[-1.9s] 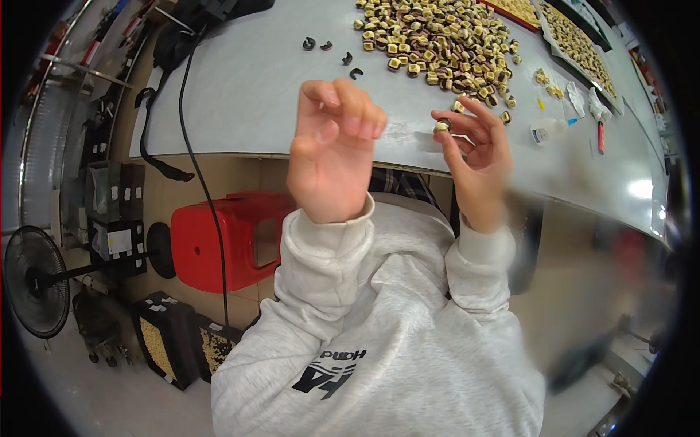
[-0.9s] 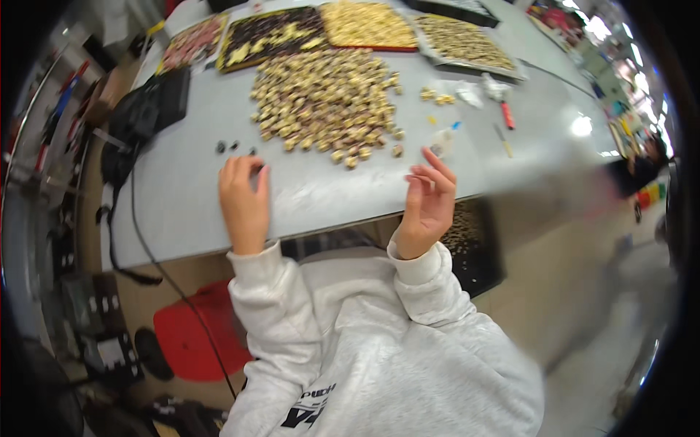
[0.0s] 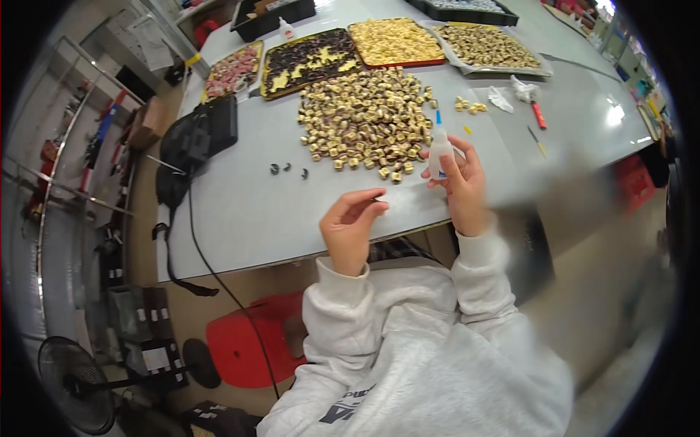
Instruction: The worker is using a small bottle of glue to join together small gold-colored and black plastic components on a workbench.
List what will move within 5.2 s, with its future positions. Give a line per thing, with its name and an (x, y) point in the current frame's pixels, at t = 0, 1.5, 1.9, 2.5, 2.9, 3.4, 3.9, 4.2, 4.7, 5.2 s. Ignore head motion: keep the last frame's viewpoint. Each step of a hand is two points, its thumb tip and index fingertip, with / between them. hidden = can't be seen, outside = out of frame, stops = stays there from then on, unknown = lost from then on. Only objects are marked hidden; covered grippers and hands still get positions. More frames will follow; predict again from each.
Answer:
small glue bottle with blue nozzle: (441, 153) (438, 181) (439, 181) (440, 181) (441, 179) (440, 179) (441, 179) (442, 179) (475, 151) (472, 153)
black C-shaped plastic piece: (377, 200) (395, 213) stops
left hand: (381, 202)/(373, 190) (388, 221)/(389, 207) (387, 220)/(390, 207) (388, 224)/(388, 208) (394, 224)/(387, 208) (391, 224)/(387, 208) (392, 225)/(385, 209) (391, 222)/(384, 207) stops
right hand: (449, 152)/(444, 138) (449, 167)/(432, 166) unknown

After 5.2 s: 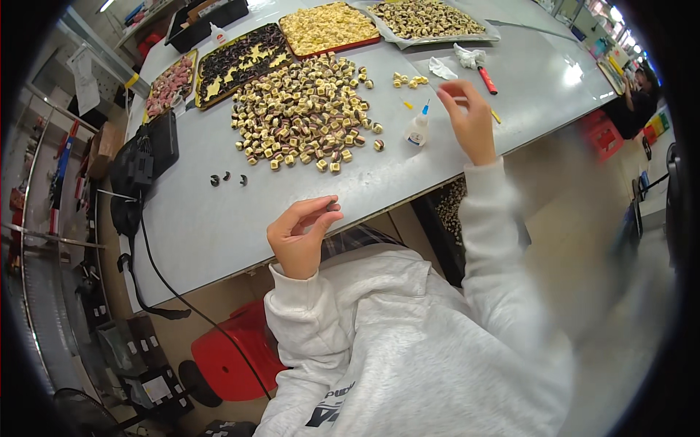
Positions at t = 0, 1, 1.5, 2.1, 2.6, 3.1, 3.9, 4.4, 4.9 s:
small glue bottle with blue nozzle: (418, 130) (418, 130) (418, 130) (418, 130) (418, 130) (418, 130) (427, 129) (412, 128) (378, 149)
black C-shaped plastic piece: (332, 206) (334, 211) (339, 213) (365, 181) hidden hidden hidden hidden hidden
black C-shaped plastic piece: (243, 179) (243, 179) (243, 179) (243, 179) (243, 179) (250, 182) (262, 187) (300, 204) (295, 214)
small gold-colored bead: hidden (369, 190) (346, 211) (369, 181) hidden hidden hidden hidden hidden
left hand: (334, 213)/(328, 200) (335, 216)/(328, 202) (341, 220)/(334, 204) (296, 223)/(302, 193) (299, 210)/(310, 196) (263, 184)/(261, 171) (256, 193)/(255, 181) (294, 208)/(291, 193) (303, 218)/(298, 201)
right hand: (439, 94)/(445, 83) (375, 198)/(378, 180) (350, 211)/(350, 194) (372, 182)/(352, 170) (353, 172)/(348, 140) (434, 136)/(448, 113) (416, 128)/(425, 111) (414, 131)/(412, 114) (382, 154)/(372, 137)

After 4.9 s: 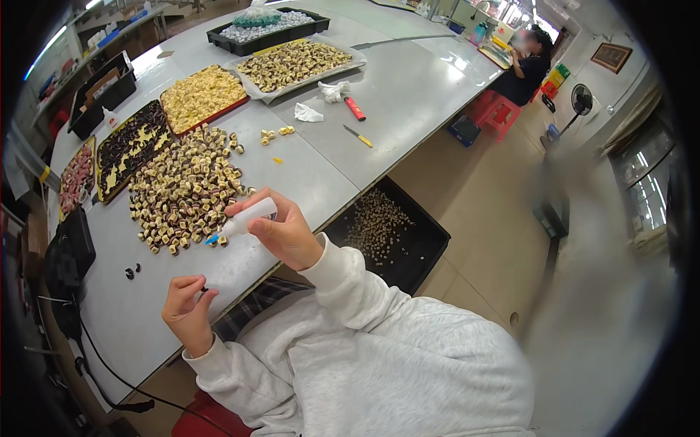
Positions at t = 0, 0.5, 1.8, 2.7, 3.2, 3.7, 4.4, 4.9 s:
small glue bottle with blue nozzle: (247, 217) (252, 217) (250, 226) (246, 244) (247, 244) (248, 243) stops
black C-shaped plastic piece: (203, 290) (211, 285) (207, 287) (219, 284) stops
left hand: (212, 291)/(202, 278) (219, 293)/(195, 262) (217, 292)/(190, 265) (233, 289)/(200, 258) stops
right hand: (252, 220)/(243, 206) (263, 196)/(248, 206) (257, 209)/(246, 218) (247, 234)/(247, 235) unknown

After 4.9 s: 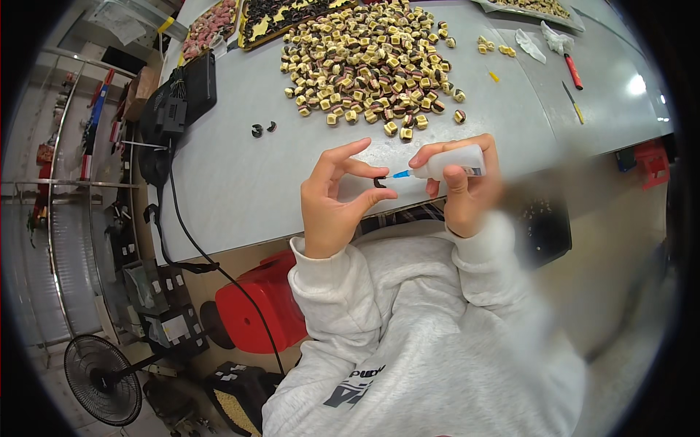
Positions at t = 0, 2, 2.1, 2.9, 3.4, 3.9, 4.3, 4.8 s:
small glue bottle with blue nozzle: (451, 165) (496, 113) stops
black C-shaped plastic piece: (378, 182) (367, 183) (370, 189) (377, 201) (421, 178) (424, 163) (390, 118) hidden
small gold-colored bead: hidden hidden (422, 195) (384, 201) (417, 183) (422, 168) (388, 115) hidden
left hand: (394, 194)/(366, 143) (384, 194)/(353, 141) (389, 204)/(356, 146) (390, 210)/(372, 161) (373, 202)/(351, 150) (365, 175)/(359, 151) (355, 155)/(353, 141) (277, 125)/(273, 121)
right hand: (456, 167)/(452, 153) (505, 167)/(503, 151) (435, 195)/(433, 178) (397, 198)/(383, 182) (423, 186)/(409, 162) (428, 173)/(418, 154) (405, 133)/(395, 112) (425, 121)/(418, 101)

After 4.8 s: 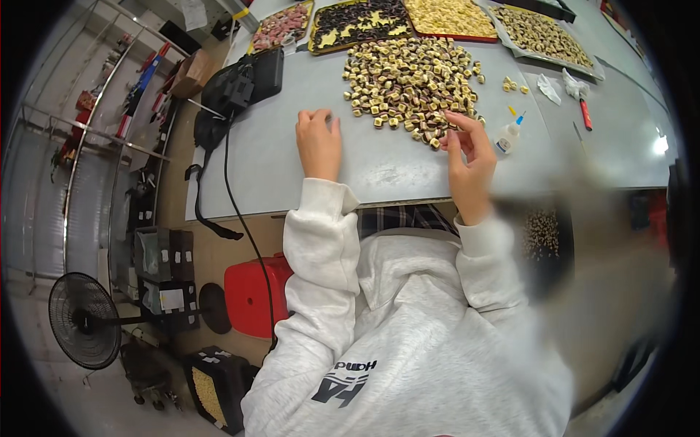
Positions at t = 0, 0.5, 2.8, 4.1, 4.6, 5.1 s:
small glue bottle with blue nozzle: (507, 138) (507, 138) hidden (477, 149) (489, 143) (504, 135)
left hand: (331, 119)/(328, 115) (343, 121)/(340, 115) (418, 161)/(415, 137) (421, 167)/(417, 139) (423, 165)/(418, 136) (414, 167)/(407, 140)
right hand: (451, 133)/(447, 116) (511, 142)/(536, 134) unknown

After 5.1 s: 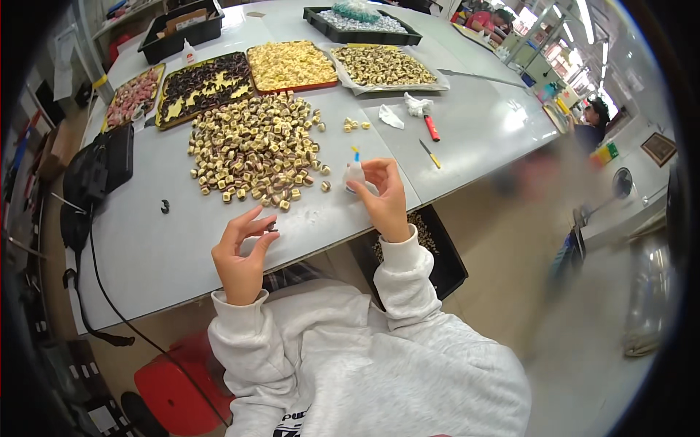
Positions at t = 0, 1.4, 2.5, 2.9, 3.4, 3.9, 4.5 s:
black C-shaped plastic piece: (271, 227) (279, 230) (288, 242) (286, 245) (307, 242) (323, 229) (319, 230)
small gold-colored bead: hidden (374, 208) (297, 243) (296, 245) (311, 241) (326, 233) (319, 235)
left hand: (273, 233)/(260, 208) (281, 236)/(270, 212) (288, 248)/(284, 228) (291, 253)/(288, 231) (291, 249)/(276, 224) (288, 243)/(281, 223) (287, 242)/(282, 226)
right hand: (354, 183)/(366, 167) (375, 208)/(375, 200) (304, 243)/(299, 233) (301, 244)/(293, 235) (315, 241)/(300, 237) (328, 234)/(315, 223) (321, 236)/(313, 221)

